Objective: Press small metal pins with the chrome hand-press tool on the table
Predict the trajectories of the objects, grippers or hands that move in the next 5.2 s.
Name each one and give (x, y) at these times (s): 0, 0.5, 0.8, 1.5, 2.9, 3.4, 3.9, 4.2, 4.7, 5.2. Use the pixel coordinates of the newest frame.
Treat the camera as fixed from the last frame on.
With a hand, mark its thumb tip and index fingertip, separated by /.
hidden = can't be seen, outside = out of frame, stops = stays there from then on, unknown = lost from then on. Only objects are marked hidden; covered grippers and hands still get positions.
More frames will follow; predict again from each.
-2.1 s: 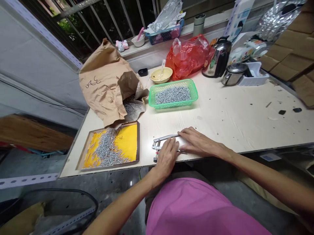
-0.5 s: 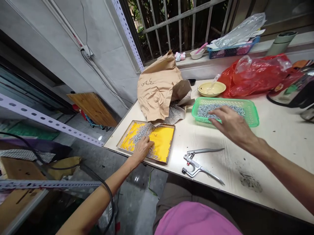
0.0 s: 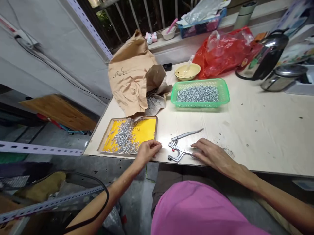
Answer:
chrome hand-press pliers: (181, 149) (183, 149) (184, 150) (183, 150) (184, 144) (179, 146) (177, 150) (179, 139) (176, 141) (176, 150)
left hand: (160, 145)/(159, 146) (174, 151)/(171, 154) (175, 152)/(171, 156) (177, 153)/(171, 158) (194, 151)/(192, 150) (199, 161)/(202, 154) (204, 168)/(204, 162) (203, 178)/(202, 169) (134, 142)/(135, 140) (132, 139)/(133, 142)
right hand: (195, 153)/(191, 149) (198, 156)/(194, 156) (198, 156)/(194, 155) (194, 153)/(190, 135) (200, 149)/(201, 154) (202, 144)/(200, 138) (183, 140)/(182, 140) (166, 155)/(168, 157) (168, 159)/(167, 159) (171, 89)/(169, 89)

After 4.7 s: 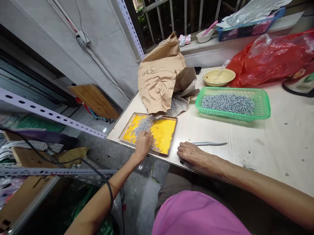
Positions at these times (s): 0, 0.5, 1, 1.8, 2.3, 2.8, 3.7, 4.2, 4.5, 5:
chrome hand-press pliers: (196, 145) (197, 153) (199, 155) stops
left hand: (153, 136)/(153, 134) (151, 133)/(151, 136) (157, 128)/(156, 130) (190, 154)/(186, 157) (188, 156)/(185, 160) (188, 157)/(184, 161) (189, 157)/(185, 159) (192, 159)/(185, 160) (190, 159)/(186, 160) (189, 157)/(186, 159)
right hand: (184, 160)/(183, 160) (205, 90)/(201, 91) (210, 167)/(208, 161) (217, 166)/(216, 167) (218, 166)/(216, 169) (219, 167)/(216, 170) (211, 158)/(214, 158) (213, 163)/(214, 158) (210, 164)/(210, 138) (212, 161)/(211, 144)

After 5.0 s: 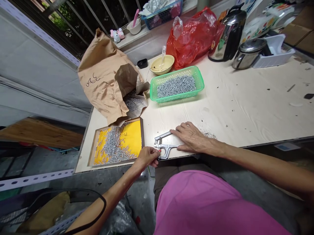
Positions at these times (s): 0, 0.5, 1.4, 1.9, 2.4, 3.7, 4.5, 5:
chrome hand-press pliers: (167, 147) (168, 144) (169, 140) (168, 140) (164, 148) (165, 153) (164, 150) (167, 148)
left hand: (161, 153)/(159, 156) (168, 150)/(168, 142) (179, 146)/(178, 142) (180, 147)/(180, 139) (190, 161)/(189, 152) (122, 152)/(125, 149) (129, 147)/(131, 147) (158, 150)/(158, 153)
right hand: (178, 147)/(172, 133) (178, 146)/(175, 138) (183, 146)/(185, 142) (181, 147)/(182, 139) (180, 129)/(182, 130) (145, 101)/(145, 100) (181, 154)/(177, 152) (182, 150)/(180, 151)

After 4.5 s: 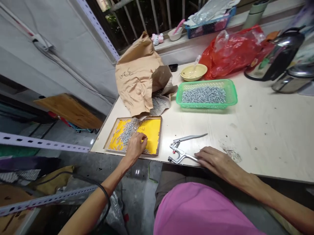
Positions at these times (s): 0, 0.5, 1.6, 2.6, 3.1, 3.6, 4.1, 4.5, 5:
chrome hand-press pliers: (182, 153) (184, 151) (187, 151) (186, 149) (189, 144) (191, 144) (187, 144) (180, 146) (181, 150)
left hand: (147, 139)/(148, 140) (175, 150)/(174, 153) (180, 153)/(177, 157) (177, 151)/(175, 155) (196, 153)/(202, 140) (197, 152)/(198, 144) (197, 151)/(195, 147) (202, 160)/(204, 150) (207, 168)/(208, 159)
right hand: (201, 161)/(196, 158) (201, 157)/(198, 158) (201, 157)/(198, 137) (200, 153)/(200, 143) (201, 156)/(199, 141) (205, 152)/(204, 145) (201, 148)/(203, 148) (202, 146)/(200, 139) (198, 132)/(200, 133)

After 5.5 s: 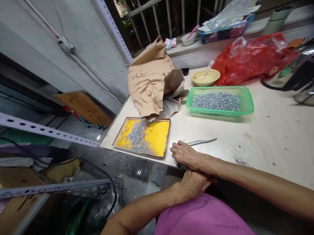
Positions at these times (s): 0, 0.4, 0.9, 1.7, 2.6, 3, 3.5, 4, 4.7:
chrome hand-press pliers: (190, 145) (189, 157) (189, 157) (193, 155) (200, 152) stops
left hand: (215, 182)/(216, 171) (169, 152)/(171, 150) (147, 130)/(146, 133) (172, 140)/(172, 139) (183, 154)/(184, 154) (189, 154)/(188, 156) (193, 156)/(190, 158) (194, 159)/(190, 162) (195, 159)/(190, 163)
right hand: (177, 159)/(178, 160) (186, 123)/(183, 124) (214, 99)/(208, 99) (210, 167)/(208, 164) (221, 155)/(218, 157) (221, 156)/(217, 156) (223, 156)/(219, 158) (224, 159)/(220, 160) (211, 161)/(203, 136)

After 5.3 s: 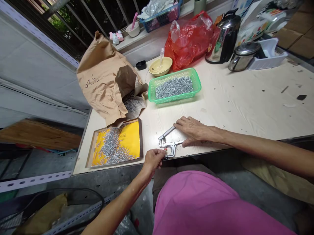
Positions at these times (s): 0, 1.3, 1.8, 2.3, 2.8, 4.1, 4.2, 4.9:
chrome hand-press pliers: (172, 144) (178, 137) (175, 139) (167, 138) (167, 147) (161, 152) stops
left hand: (168, 151)/(166, 155) (182, 146)/(182, 130) (183, 141)/(180, 137) (182, 145)/(182, 137) (188, 156)/(190, 153) (126, 154)/(130, 151) (120, 153)/(123, 151) (123, 154)/(125, 156)
right hand: (183, 145)/(177, 129) (190, 146)/(184, 131) (184, 139)/(186, 137) (186, 145)/(183, 134) (179, 127)/(180, 128) (145, 82)/(143, 76) (146, 74)/(145, 71) (181, 128)/(178, 126)

